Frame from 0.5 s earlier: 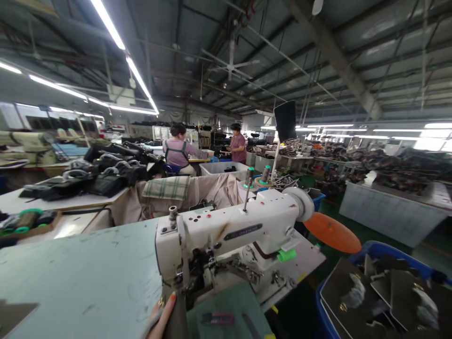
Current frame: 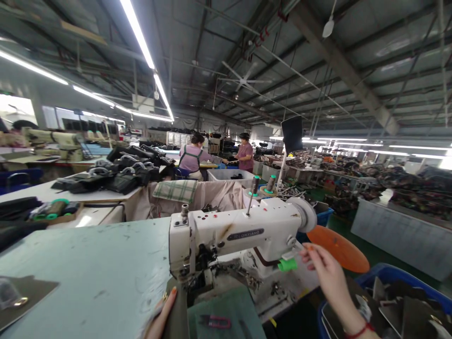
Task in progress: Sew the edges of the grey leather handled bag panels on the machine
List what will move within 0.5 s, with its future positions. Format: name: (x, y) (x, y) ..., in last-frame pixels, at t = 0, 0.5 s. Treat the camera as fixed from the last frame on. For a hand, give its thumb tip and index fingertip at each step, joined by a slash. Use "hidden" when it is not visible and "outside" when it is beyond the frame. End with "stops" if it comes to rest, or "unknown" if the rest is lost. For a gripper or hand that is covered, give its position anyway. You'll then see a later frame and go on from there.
right hand: (306, 248)/(301, 247) (286, 196)/(293, 200)

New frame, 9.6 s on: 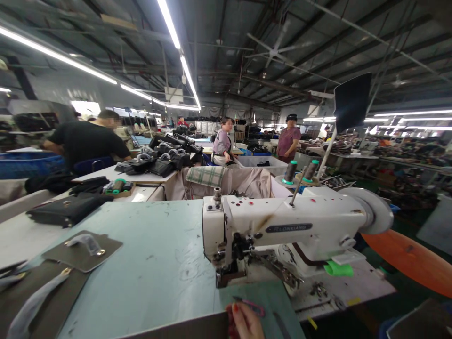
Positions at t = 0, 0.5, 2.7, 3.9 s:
grey leather bag panel with wrapped handle: (187, 329) outside (197, 240) (197, 240)
grey leather bag panel with wrapped handle: (83, 250) (83, 250) outside outside
right hand: (236, 304)/(225, 311) (235, 314)/(227, 319) outside outside

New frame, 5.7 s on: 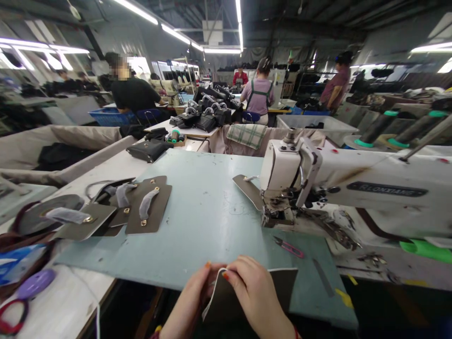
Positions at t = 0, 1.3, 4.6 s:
grey leather bag panel with wrapped handle: (244, 294) (236, 281) hidden
left hand: (213, 267)/(225, 266) (195, 255)/(193, 256) unknown
right hand: (227, 271)/(226, 280) (284, 260)/(279, 260) unknown

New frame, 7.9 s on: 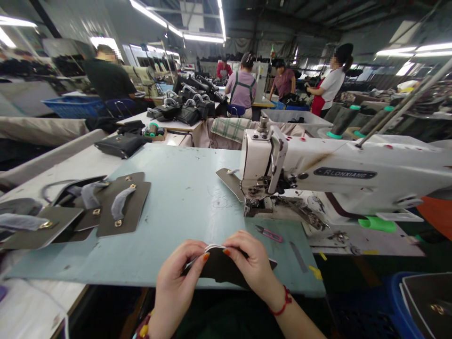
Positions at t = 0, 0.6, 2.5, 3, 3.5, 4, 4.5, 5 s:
grey leather bag panel with wrapped handle: (219, 266) (223, 270) hidden (230, 203) (233, 202) (234, 205) (234, 195) (233, 199)
left hand: (204, 253)/(207, 260) (214, 257)/(218, 263) unknown

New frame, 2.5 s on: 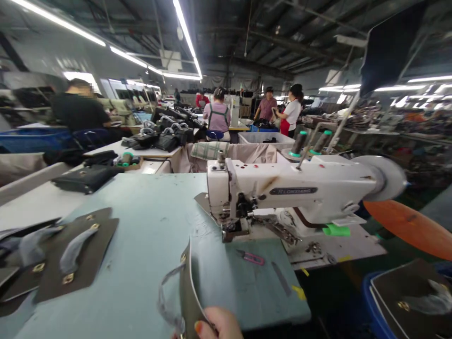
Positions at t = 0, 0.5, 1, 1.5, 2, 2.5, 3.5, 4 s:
grey leather bag panel with wrapped handle: hidden (203, 231) (207, 230) (209, 232) (208, 222) (207, 226) (206, 228) (202, 220)

